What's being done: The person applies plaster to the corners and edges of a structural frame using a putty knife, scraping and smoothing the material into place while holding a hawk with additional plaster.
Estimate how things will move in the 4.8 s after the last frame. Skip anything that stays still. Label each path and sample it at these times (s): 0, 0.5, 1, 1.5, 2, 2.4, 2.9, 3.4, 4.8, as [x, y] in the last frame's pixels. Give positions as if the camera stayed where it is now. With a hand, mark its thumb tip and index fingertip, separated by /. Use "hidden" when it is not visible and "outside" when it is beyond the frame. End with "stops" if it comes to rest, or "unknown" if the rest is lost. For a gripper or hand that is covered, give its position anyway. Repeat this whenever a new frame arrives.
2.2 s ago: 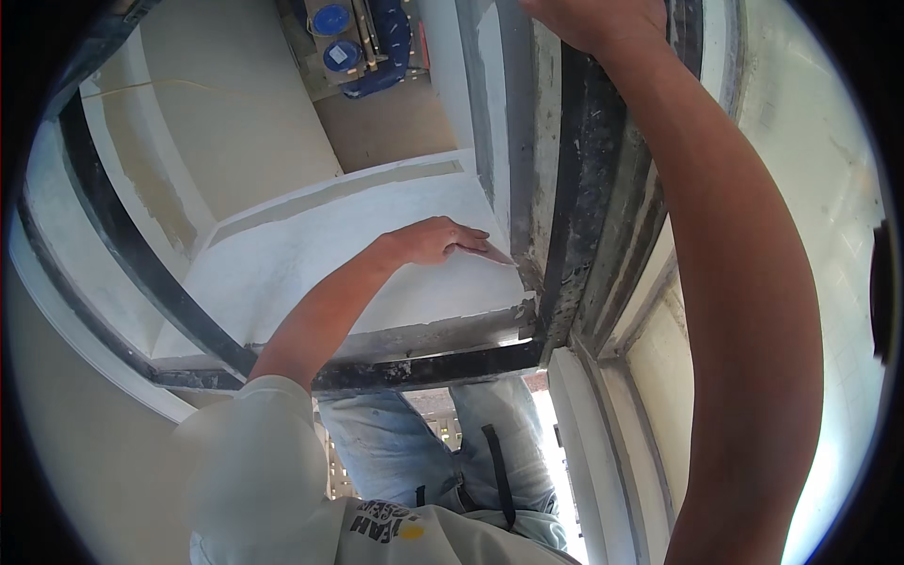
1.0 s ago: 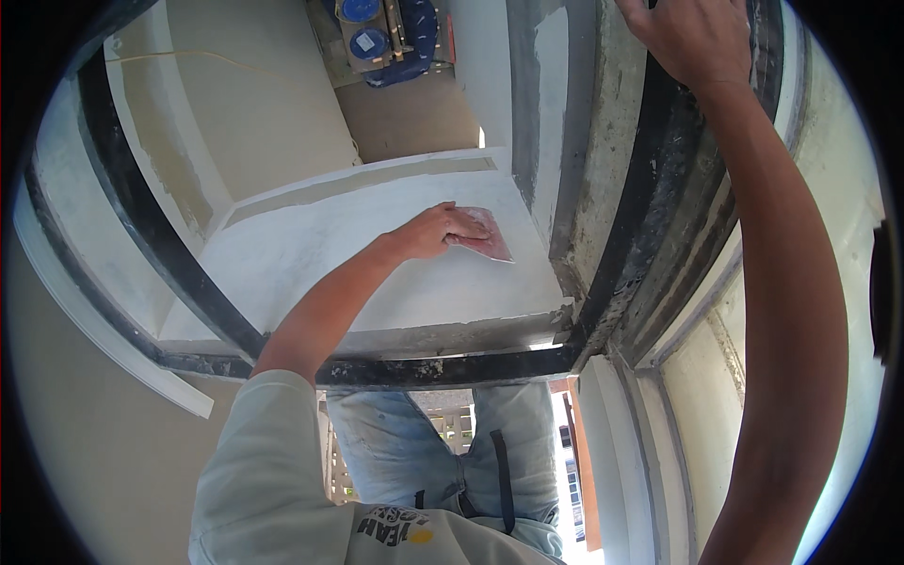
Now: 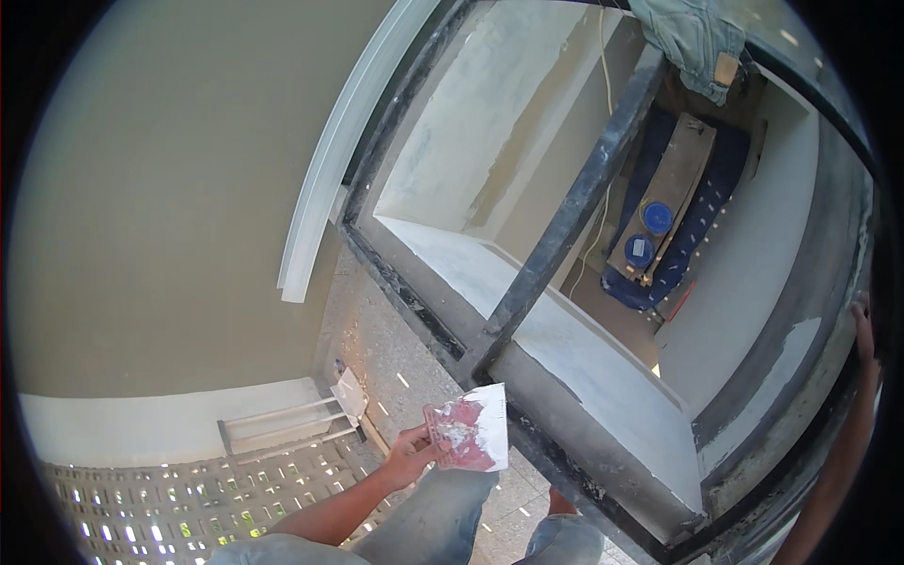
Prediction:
red plaster-smeared hawk plate: [469, 429] [428, 474] [414, 467] [408, 480] [417, 502] [410, 483] [374, 450] [359, 415] [609, 257]
metal putty knife: hidden [546, 417] [438, 381] [450, 353] [437, 355] [408, 361] [380, 417] [481, 453] [718, 492]
left hand: [442, 444]/[449, 431] [412, 482]/[421, 472] [405, 481]/[415, 470] [397, 495]/[406, 480] [405, 516]/[411, 504] [393, 498]/[403, 478] [353, 443]/[375, 418] [337, 412]/[360, 379] [594, 260]/[593, 252]
right hand: [862, 294]/[870, 281] [538, 415]/[541, 403] [433, 388]/[439, 386] [446, 355]/[456, 355] [430, 368]/[441, 353] [418, 374]/[415, 370] [388, 450]/[403, 440] [482, 507]/[497, 496] [732, 505]/[735, 495]

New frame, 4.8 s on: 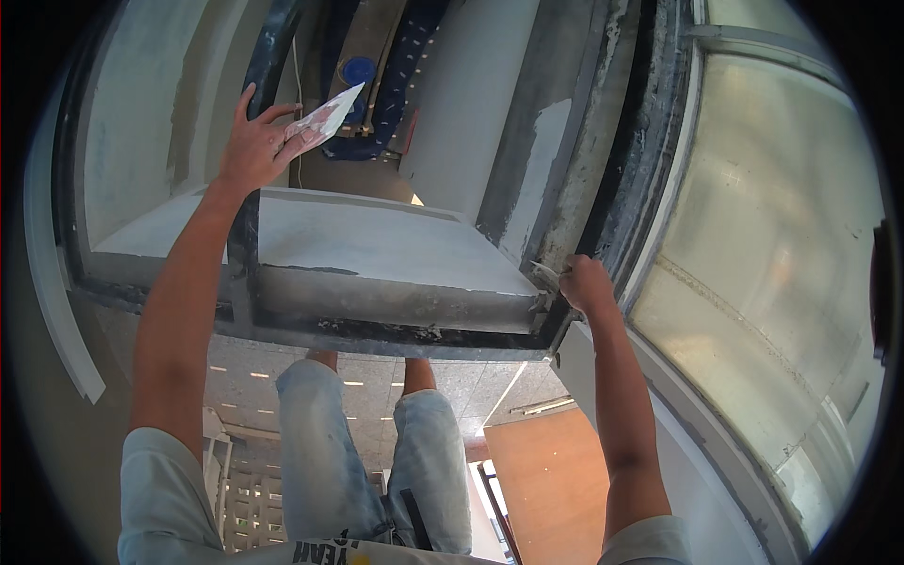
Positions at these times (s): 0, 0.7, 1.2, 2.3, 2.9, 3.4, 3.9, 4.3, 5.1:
red plaster-smeared hawk plate: [322, 121] [302, 115] [295, 115] [304, 109] [291, 118] [287, 122] [300, 113] [293, 120] [302, 113]
metal putty knife: [549, 274] [530, 273] [532, 239] [534, 269] [521, 249] [528, 247] [535, 261] [534, 255] [546, 282]
left hand: [307, 132]/[304, 125] [294, 125]/[291, 122] [288, 128]/[282, 125] [292, 122]/[286, 116] [280, 126]/[284, 117] [276, 127]/[282, 116] [284, 124]/[285, 113] [281, 129]/[282, 117] [282, 125]/[275, 127]
right hand: [572, 279]/[569, 270] [544, 269]/[548, 259] [549, 248]/[555, 241] [541, 260]/[547, 250] [538, 248]/[544, 238] [541, 250]/[549, 238] [546, 256]/[551, 245] [553, 260]/[559, 249] [566, 267]/[571, 256]

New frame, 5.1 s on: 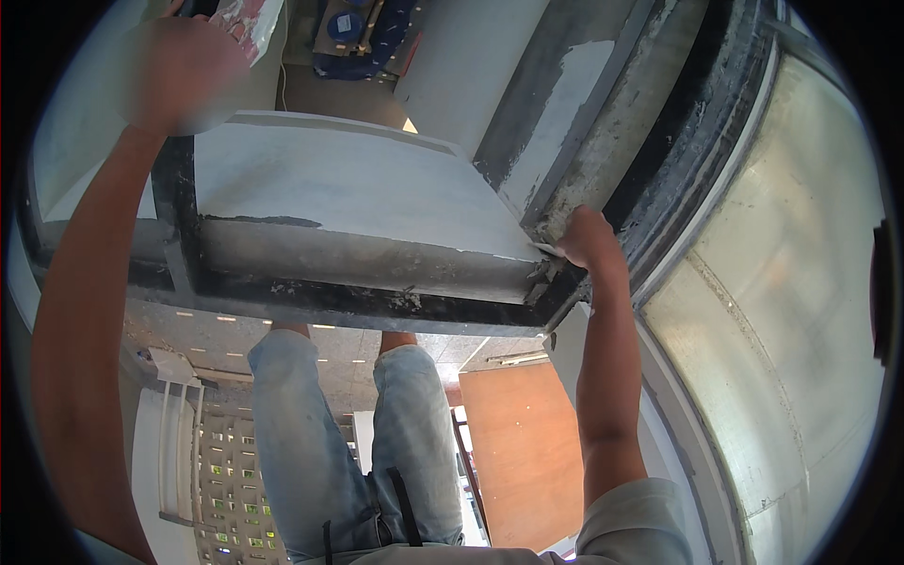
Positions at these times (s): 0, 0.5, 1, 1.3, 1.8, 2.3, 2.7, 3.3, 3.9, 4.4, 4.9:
red plaster-smeared hawk plate: [251, 23] [238, 35] [255, 15] [254, 37] [246, 57] [220, 80] [211, 94] [241, 66] [238, 68] [231, 72] [223, 75]
metal putty knife: [551, 250] [560, 213] [559, 183] [551, 240] [556, 203] [550, 150] [539, 153] [536, 210] [544, 220] [531, 203] [545, 164]
left hand: [223, 41]/[214, 44] [221, 47]/[215, 50] [231, 40]/[214, 57] [240, 31]/[221, 49] [236, 36]/[225, 46] [218, 39]/[206, 54] [226, 38]/[210, 53] [241, 33]/[226, 47] [234, 37]/[224, 44] [236, 30]/[218, 47] [226, 39]/[217, 49]
right hand: [578, 237]/[585, 223] [579, 224]/[588, 213] [594, 205]/[601, 198] [572, 225]/[576, 216] [571, 194]/[573, 181] [559, 144]/[562, 129] [538, 147]/[533, 134] [555, 189]/[550, 177] [551, 194]/[544, 181] [537, 181]/[531, 171] [572, 165]/[574, 157]

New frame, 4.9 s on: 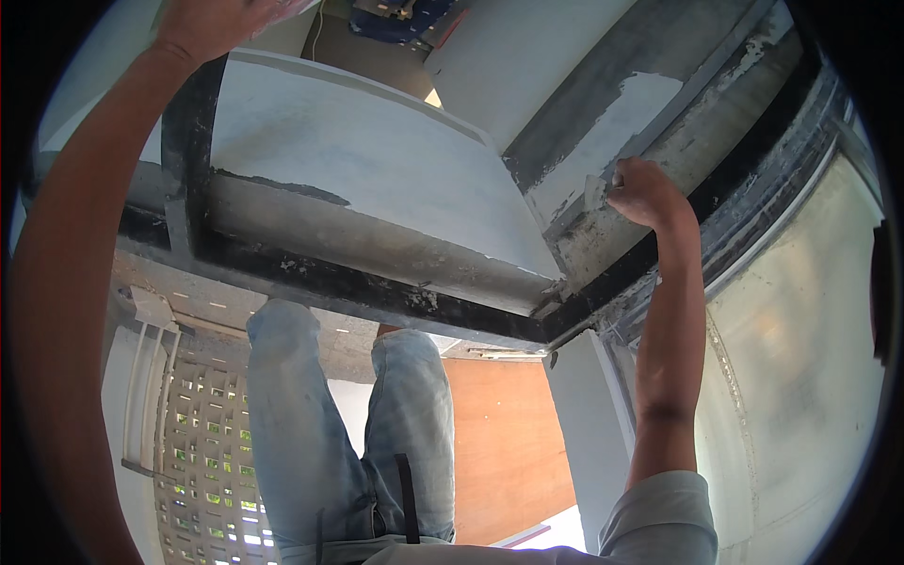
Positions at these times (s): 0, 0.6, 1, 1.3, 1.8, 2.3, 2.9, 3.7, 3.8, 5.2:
red plaster-smeared hawk plate: [294, 8] outside outside outside outside outside outside outside outside outside
metal putty knife: [597, 192] [558, 212] [554, 207] [543, 189] [582, 234] [565, 209] hidden hidden hidden [658, 184]
right hand: [625, 202]/[626, 193] [544, 251]/[554, 244] [528, 239]/[542, 229] [519, 222]/[528, 217] [547, 230]/[555, 227] [533, 221]/[533, 217] [573, 191]/[570, 191] [642, 190]/[640, 187] [641, 185]/[638, 182] [680, 170]/[686, 160]

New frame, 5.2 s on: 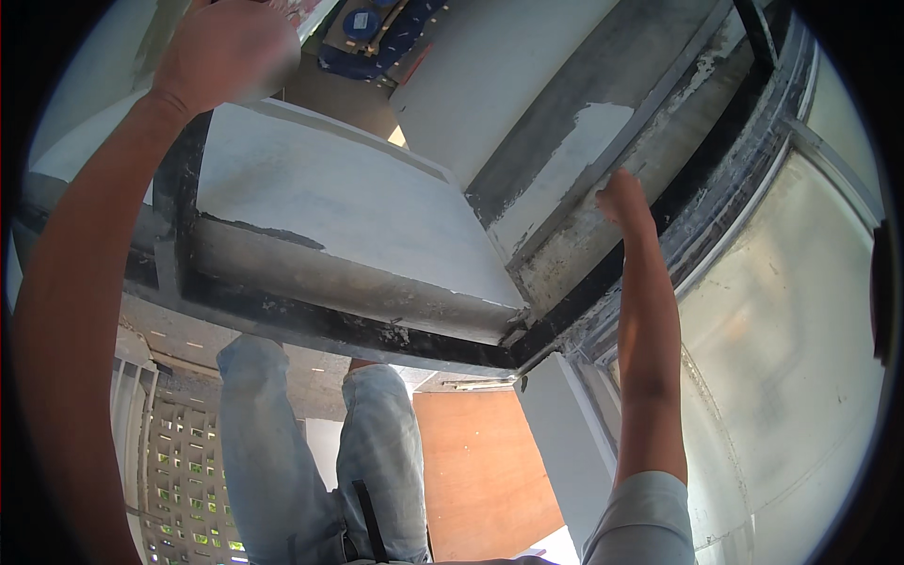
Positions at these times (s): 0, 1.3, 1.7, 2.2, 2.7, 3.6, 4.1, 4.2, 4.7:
red plaster-smeared hawk plate: [311, 14] hidden [263, 76] [288, 21] [292, 15] [275, 24] [293, 14] [280, 24] [296, 15]
metal putty knife: [597, 199] [552, 273] [532, 265] [559, 237] [596, 155] [634, 103] [641, 113] [651, 94] [641, 137]
left hand: [278, 26]/[272, 21] [278, 22]/[252, 27] [275, 25]/[252, 30] [255, 35]/[259, 22] [268, 28]/[264, 23] [258, 37]/[257, 32] [267, 29]/[261, 26] [265, 38]/[256, 36] [262, 41]/[255, 37]
right hand: [617, 183]/[622, 173] [572, 238]/[579, 227] [548, 229]/[554, 219] [583, 208]/[583, 196] [590, 187]/[590, 180] [633, 109]/[635, 107] [648, 100]/[650, 98] [655, 85]/[655, 86] [643, 117]/[643, 124]

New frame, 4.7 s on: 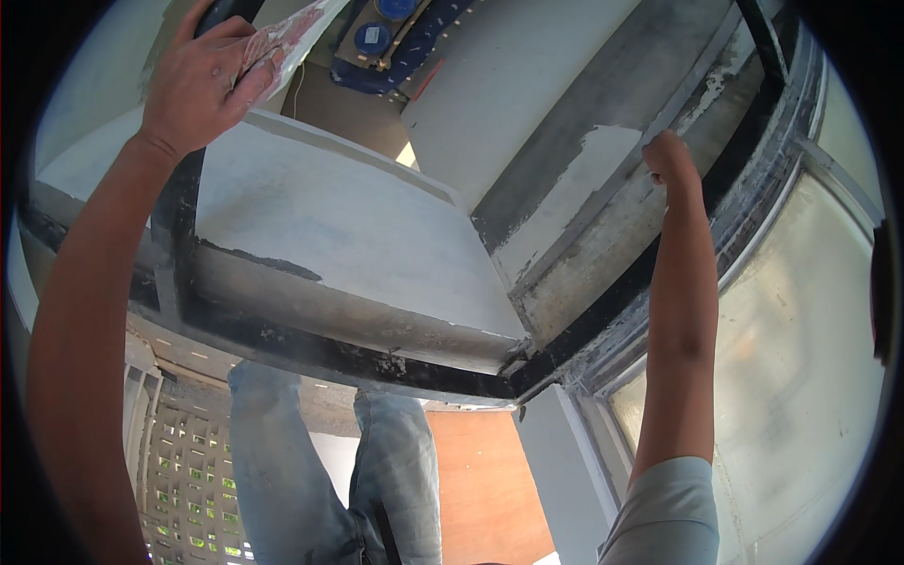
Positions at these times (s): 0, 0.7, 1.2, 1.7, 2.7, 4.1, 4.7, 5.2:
red plaster-smeared hawk plate: [287, 45] [284, 65] [278, 73] [265, 80] [280, 59] [273, 52] [299, 33] [282, 49]
metal putty knife: [648, 164] [599, 203] [585, 242] [556, 247] [559, 286] [589, 202] [636, 178] [652, 161]
left hand: [254, 73]/[247, 68] [264, 56]/[253, 58] [262, 59]/[252, 60] [261, 57]/[247, 60] [269, 60]/[262, 55] [259, 70]/[250, 64] stops
right hand: [650, 143]/[651, 150] [611, 189]/[612, 189] [592, 228]/[602, 220] [566, 244]/[574, 237] [552, 288]/[555, 282] [599, 215]/[606, 217] [632, 176]/[636, 179] [648, 148]/[651, 156]

